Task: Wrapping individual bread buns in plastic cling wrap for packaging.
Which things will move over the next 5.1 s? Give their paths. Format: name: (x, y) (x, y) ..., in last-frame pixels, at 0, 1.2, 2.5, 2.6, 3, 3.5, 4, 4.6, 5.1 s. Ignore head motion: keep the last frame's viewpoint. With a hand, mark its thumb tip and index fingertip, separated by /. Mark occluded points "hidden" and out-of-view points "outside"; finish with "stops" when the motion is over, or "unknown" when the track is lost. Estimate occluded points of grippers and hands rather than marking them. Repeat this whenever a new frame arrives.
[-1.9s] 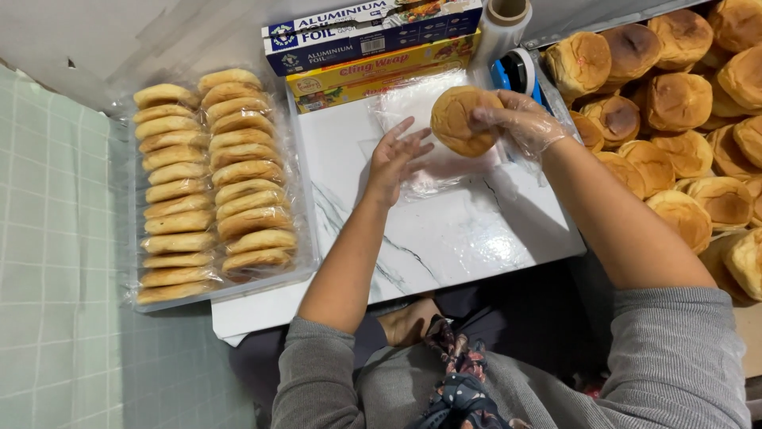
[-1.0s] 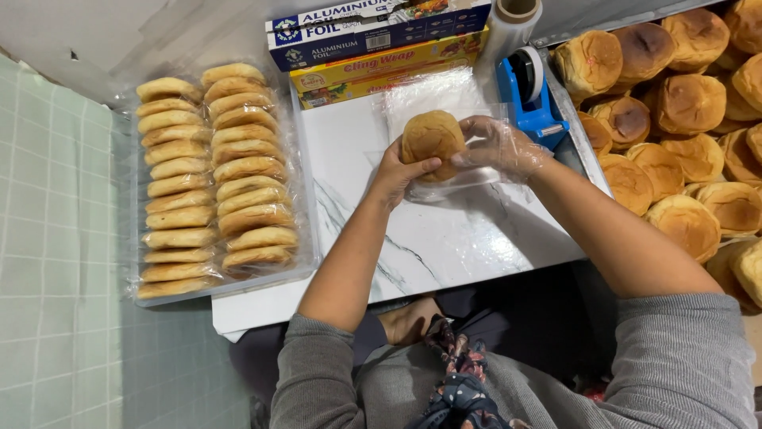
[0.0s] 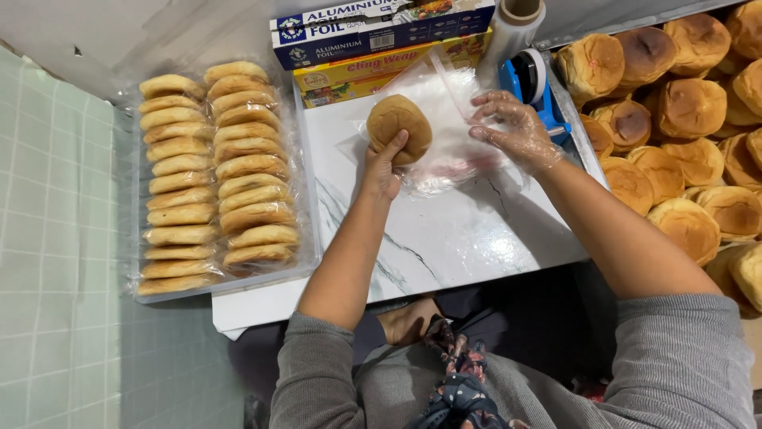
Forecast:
round golden bun: (399, 129) (403, 132) (374, 125) (374, 124) (404, 130) (438, 143) (435, 160) (444, 144) (425, 113)
clear plastic bag: (417, 117) (421, 118) (384, 106) (383, 105) (414, 112) (449, 126) (437, 153) (444, 136) (426, 115)
left hand: (409, 130)/(394, 128) (413, 131)/(400, 127) (379, 122)/(370, 118) (379, 123)/(370, 119) (414, 132)/(404, 125) (378, 124)/(414, 119) (421, 131)/(424, 128) (399, 118)/(409, 121) (393, 121)/(400, 119)
right hand: (468, 135)/(474, 122) (479, 137)/(478, 130) (511, 91)/(528, 53) (512, 87)/(509, 100) (437, 157)/(439, 118) (453, 132)/(458, 115) (450, 138)/(453, 122) (480, 108)/(479, 113) (473, 109)/(466, 112)

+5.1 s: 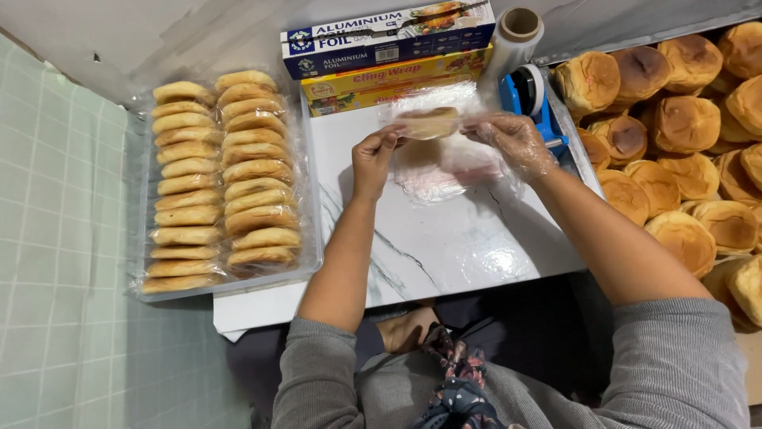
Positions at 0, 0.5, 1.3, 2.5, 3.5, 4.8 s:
round golden bun: (427, 124) (432, 143) (434, 150) (430, 149) (429, 156) (409, 144)
clear plastic bag: (429, 126) (435, 143) (435, 152) (430, 153) (432, 163) (411, 147)
left hand: (397, 131)/(403, 130) (409, 137)/(408, 151) (404, 150)/(393, 169) (411, 151)/(414, 162) (442, 172)/(431, 144) (414, 147)/(403, 132)
right hand: (474, 121)/(467, 124) (471, 122)/(469, 135) (475, 142)/(474, 154) (435, 175)/(432, 144) (439, 170)/(435, 145) (439, 184)/(441, 173)

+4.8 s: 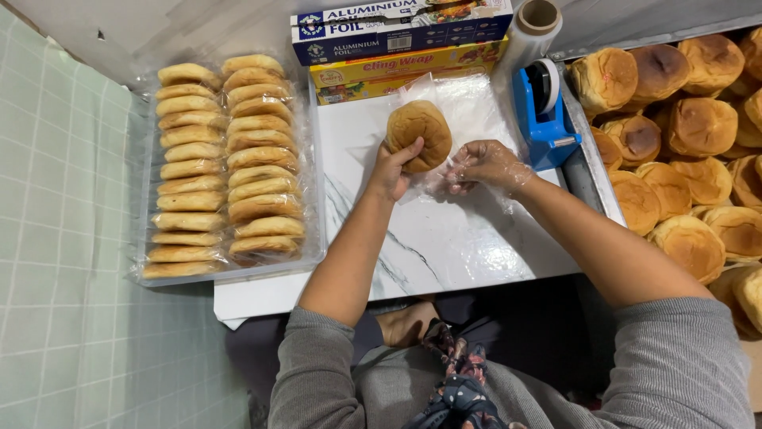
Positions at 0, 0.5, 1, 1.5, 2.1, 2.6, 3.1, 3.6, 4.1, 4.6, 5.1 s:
round golden bun: (419, 136) (441, 166) (446, 168) (441, 165) (437, 159) (442, 156) (357, 152) (240, 60) (280, 78) (297, 81) (298, 83)
clear plastic bag: (421, 139) (435, 171) (439, 174) (435, 172) (434, 165) (440, 167) (361, 155) (246, 68) (281, 80) (298, 83) (300, 85)
left hand: (424, 139)/(414, 123) (451, 181)/(444, 140) (454, 186)/(454, 131) (448, 180)/(446, 132) (446, 178)/(440, 122) (437, 163)/(433, 131) (342, 143)/(366, 128) (248, 46)/(222, 53) (288, 73)/(245, 56) (300, 87)/(251, 30) (315, 77)/(270, 39)
right hand: (449, 178)/(450, 167) (474, 130)/(470, 114) (473, 131)/(474, 135) (493, 111)/(495, 119) (469, 162)/(481, 156) (469, 170)/(477, 152) (469, 166)/(460, 142) (466, 165)/(460, 139) stops

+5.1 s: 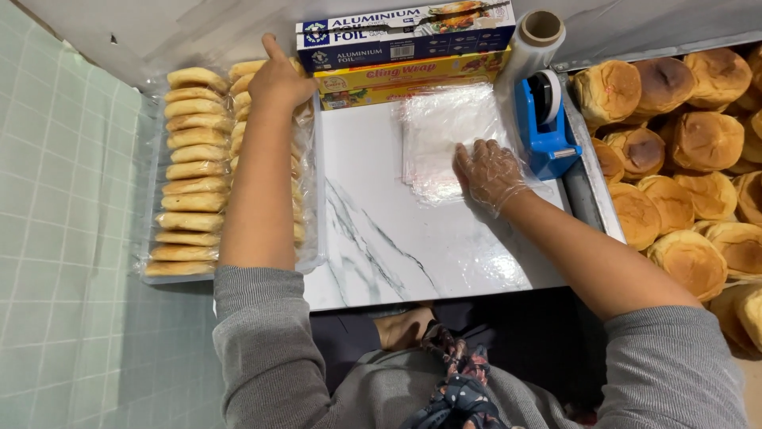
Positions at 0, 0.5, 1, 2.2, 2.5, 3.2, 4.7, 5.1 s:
clear plastic bag: hidden hidden hidden (449, 142) (449, 142) (449, 142) (450, 152) (446, 163)
left hand: (320, 81)/(276, 43) (303, 79)/(280, 54) (311, 83)/(286, 67) (285, 116)/(286, 78) (284, 120)/(275, 82) (407, 197)/(420, 176) (437, 168)/(439, 169) (421, 148)/(426, 148)
right hand: (463, 170)/(461, 146) (463, 168)/(464, 148) (465, 170)/(463, 146) (459, 161)/(460, 147) (464, 174)/(461, 145) (465, 179)/(463, 151) (466, 151)/(470, 158) (466, 147)/(466, 152)

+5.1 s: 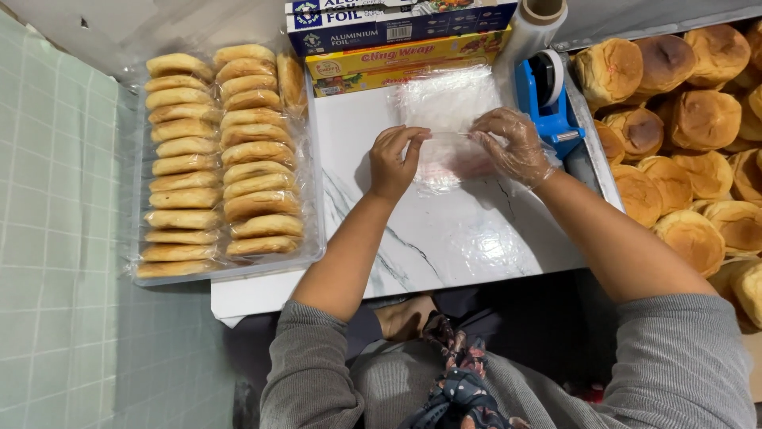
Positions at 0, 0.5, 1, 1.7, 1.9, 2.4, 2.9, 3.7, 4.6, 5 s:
clear plastic bag: (449, 149) (451, 156) (453, 155) (451, 140) (461, 138) (445, 143) (456, 166) (457, 155) (439, 154) (436, 153)
left hand: (423, 134)/(428, 133) (426, 137)/(429, 140) (421, 135)/(423, 143) (462, 167)/(463, 170) (472, 180)/(475, 181) (422, 132)/(396, 96) (422, 133)/(448, 135) (417, 134)/(434, 114) (399, 125)/(409, 107) (392, 125)/(408, 109)
right hand: (470, 131)/(470, 137) (446, 163)/(431, 156) (444, 168)/(442, 166) (471, 136)/(457, 105) (483, 128)/(461, 98) (456, 95)/(449, 104) (487, 115)/(448, 116) (486, 158)/(461, 134) (651, 184)/(671, 158) (652, 183)/(668, 154)

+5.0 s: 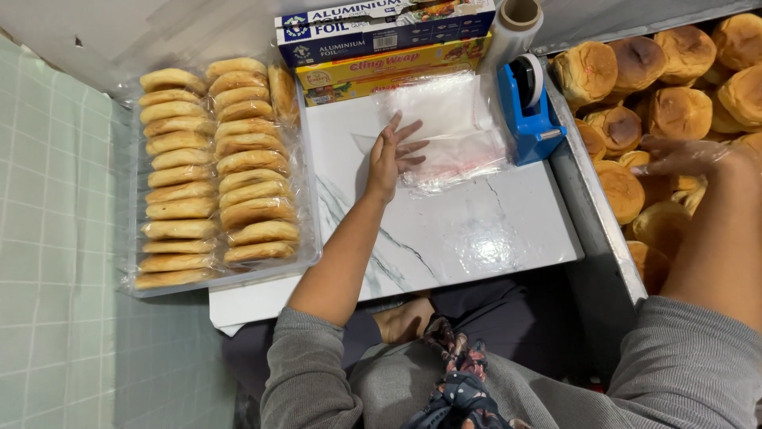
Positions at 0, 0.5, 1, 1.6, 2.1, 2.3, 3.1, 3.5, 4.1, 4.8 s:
round golden bun: (645, 169) (653, 164) (608, 40) (478, 137) (442, 156) (436, 159) (440, 154) (445, 152) (447, 146) (428, 127)
clear plastic bag: (426, 155) (427, 154) (425, 151) (432, 155) (454, 162) (455, 160) (461, 155) (463, 153) (457, 147) (435, 115)
left hand: (382, 128)/(397, 113) (386, 129)/(396, 112) (384, 128)/(397, 113) (406, 129)/(413, 118) (440, 165)/(427, 130) (441, 165)/(428, 132) (438, 158)/(428, 132) (439, 159)/(429, 130) (445, 161)/(428, 127) (428, 141)/(412, 122)
right hand: (634, 175)/(648, 147) (650, 175)/(677, 138) (615, 50)/(656, 10) (483, 136)/(490, 113) (447, 158)/(452, 132) (450, 166)/(458, 126) (460, 152)/(466, 126) (456, 150)/(468, 116) (471, 128)/(471, 113) (488, 128)/(498, 131)

